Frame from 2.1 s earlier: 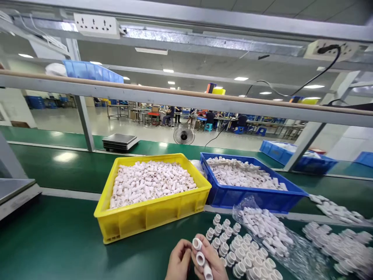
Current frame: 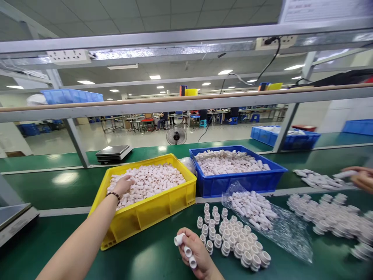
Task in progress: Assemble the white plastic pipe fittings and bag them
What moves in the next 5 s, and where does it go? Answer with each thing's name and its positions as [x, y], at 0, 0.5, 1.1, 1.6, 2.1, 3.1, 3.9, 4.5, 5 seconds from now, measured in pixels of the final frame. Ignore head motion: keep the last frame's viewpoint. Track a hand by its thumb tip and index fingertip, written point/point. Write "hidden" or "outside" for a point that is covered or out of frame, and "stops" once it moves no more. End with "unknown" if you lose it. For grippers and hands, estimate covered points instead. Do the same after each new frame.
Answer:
white plastic pipe fitting: [180, 240] [180, 239] [180, 237] [175, 236] [171, 242] [187, 238] [189, 231] stops
white plastic pipe fitting: [188, 251] [189, 251] [186, 251] [178, 248] [177, 250] hidden [174, 241] [167, 250] [170, 245]
white plastic pipe fitting: [192, 262] [193, 263] [190, 261] [182, 258] [180, 260] hidden [179, 264] [175, 270] [180, 264]
handful of white elbow fittings: [128, 181] [139, 202] [160, 239] [162, 243] [158, 241] [161, 241] [161, 243] [160, 254] [163, 251]
right hand: [181, 234]/[179, 236] [183, 235]/[181, 235] [183, 235]/[180, 233] [176, 232]/[175, 234] [172, 239]/[172, 237] [190, 236]/[188, 230] [173, 239]/[174, 238] [166, 249]/[167, 251] [172, 241]/[171, 241]

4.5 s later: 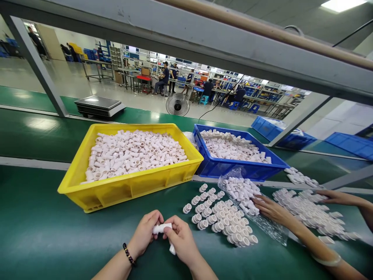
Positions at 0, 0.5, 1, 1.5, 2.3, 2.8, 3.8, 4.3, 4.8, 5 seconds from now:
white plastic pipe fitting: [165, 228] [168, 224] [174, 224] [174, 222] [176, 223] [176, 223] [200, 207] [197, 202] hidden hidden
white plastic pipe fitting: [173, 249] [179, 245] [183, 244] [183, 243] [185, 246] [185, 245] hidden hidden [182, 231] [176, 233]
handful of white elbow fittings: [156, 229] [160, 228] [165, 231] [168, 226] [168, 227] [168, 228] [166, 221] [167, 222] [173, 235] [171, 234]
left hand: [161, 211]/[163, 224] [164, 213]/[167, 225] [169, 222]/[174, 222] [169, 223]/[171, 221] [169, 226]/[168, 231] [168, 226]/[167, 235] [167, 217]/[165, 226] [168, 219]/[167, 228] [172, 229]/[172, 235] [172, 228]/[173, 234]
right hand: [164, 227]/[164, 228] [173, 221]/[170, 219] [177, 219]/[175, 219] [179, 219]/[176, 218] [182, 222]/[179, 220] [182, 220]/[179, 220] [202, 207]/[200, 201] [198, 204]/[200, 200] [186, 215]/[181, 210] [182, 218]/[176, 213]

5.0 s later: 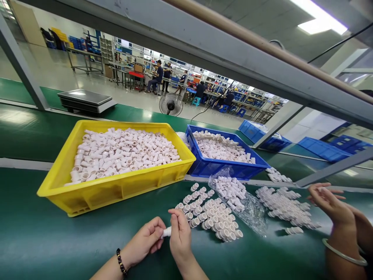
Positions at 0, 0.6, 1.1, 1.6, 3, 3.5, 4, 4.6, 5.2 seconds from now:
white plastic pipe fitting: [168, 232] [165, 222] [204, 237] [205, 237] hidden hidden hidden hidden hidden
cluster of assembled white fittings: [214, 213] [214, 213] [214, 213] [214, 213] [219, 216] [220, 216] stops
left hand: [164, 227]/[165, 232] [158, 218]/[164, 211] [161, 223]/[164, 214] [156, 215]/[159, 212] unknown
right hand: [174, 216]/[168, 212] [163, 224]/[164, 213] [203, 239]/[204, 226] [200, 242]/[200, 232] [179, 201]/[183, 187] [181, 199]/[187, 186] [183, 199]/[189, 186] [182, 200]/[187, 187] [167, 217]/[170, 198]

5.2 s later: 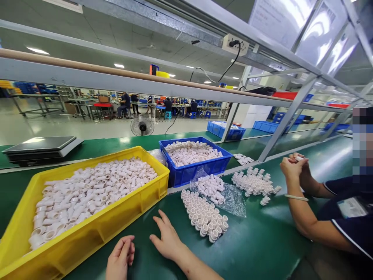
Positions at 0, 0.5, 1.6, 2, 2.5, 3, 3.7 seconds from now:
handful of white elbow fittings: hidden hidden hidden hidden [131, 183] [137, 202] [148, 237]
left hand: [131, 238]/[134, 238] [123, 244]/[132, 228] [134, 182]/[133, 178] [134, 184]/[133, 182] [133, 185]/[131, 184] unknown
right hand: [153, 239]/[154, 218] [161, 225]/[158, 217] [161, 224]/[157, 217] [162, 227]/[157, 220] [161, 231]/[156, 223] [159, 232]/[156, 224] [165, 224]/[160, 221]

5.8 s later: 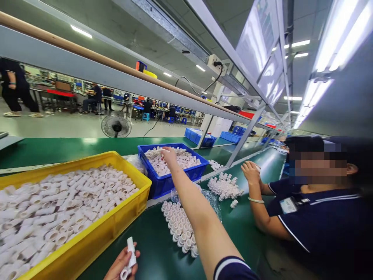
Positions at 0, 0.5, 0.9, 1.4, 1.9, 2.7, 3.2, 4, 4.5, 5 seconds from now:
handful of white elbow fittings: [129, 259] [126, 273] [130, 273] [127, 275] [128, 276] [126, 270] [127, 272] [126, 274] stops
white plastic pipe fitting: hidden [149, 229] [147, 235] [143, 244] [149, 234] [151, 224] stops
white plastic pipe fitting: hidden hidden [152, 242] [148, 250] [155, 240] [153, 243] [145, 240] [141, 245] [144, 240] [154, 231]
white plastic pipe fitting: hidden [156, 246] [156, 252] [153, 259] [159, 250] [156, 254] [152, 261] [151, 263] [156, 255] [157, 257]
left hand: [134, 251]/[135, 242] [133, 252]/[134, 251] [140, 254]/[139, 250] [135, 254]/[132, 260] [138, 254]/[138, 252] [129, 248]/[132, 248] [132, 249]/[136, 248] [130, 248]/[131, 254] [130, 252]/[129, 247] [130, 254]/[130, 244]
right hand: [159, 153]/[158, 153] [148, 231]/[148, 224] [150, 229]/[146, 229] [143, 238]/[140, 241] [152, 226]/[148, 229] [153, 232]/[150, 223] [145, 239]/[146, 238] [142, 241]/[139, 239] [147, 237]/[147, 236] [157, 230]/[159, 220]

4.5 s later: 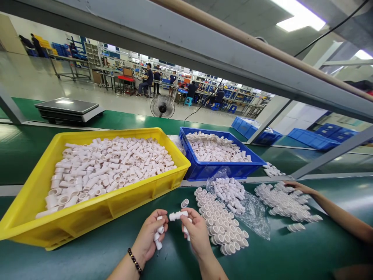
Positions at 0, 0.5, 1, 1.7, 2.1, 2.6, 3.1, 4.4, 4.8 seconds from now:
handful of white elbow fittings: [159, 233] [159, 234] [163, 234] [162, 235] [161, 231] [159, 238] [159, 239] [171, 256] [171, 263]
white plastic pipe fitting: [179, 215] [189, 212] stops
white plastic pipe fitting: hidden [199, 219] [184, 217] [178, 219] [179, 218] [173, 221] [186, 221] [194, 220] [194, 220]
white plastic pipe fitting: [188, 234] [189, 237] [190, 239] [188, 242] hidden hidden hidden [202, 235] [189, 243]
left hand: [166, 219]/[165, 214] [165, 220]/[166, 211] [170, 221]/[172, 216] [168, 219]/[169, 213] [166, 215]/[167, 221] [166, 218]/[165, 227] [163, 213]/[167, 220] [182, 247]/[182, 246] [184, 245]/[183, 250]
right hand: [182, 214]/[181, 213] [192, 212]/[194, 204] [182, 219]/[183, 212] [180, 217]/[178, 215] [180, 220]/[178, 215] [177, 221]/[173, 219] [187, 221]/[186, 223] [209, 212]/[199, 213] [199, 221]/[190, 224]

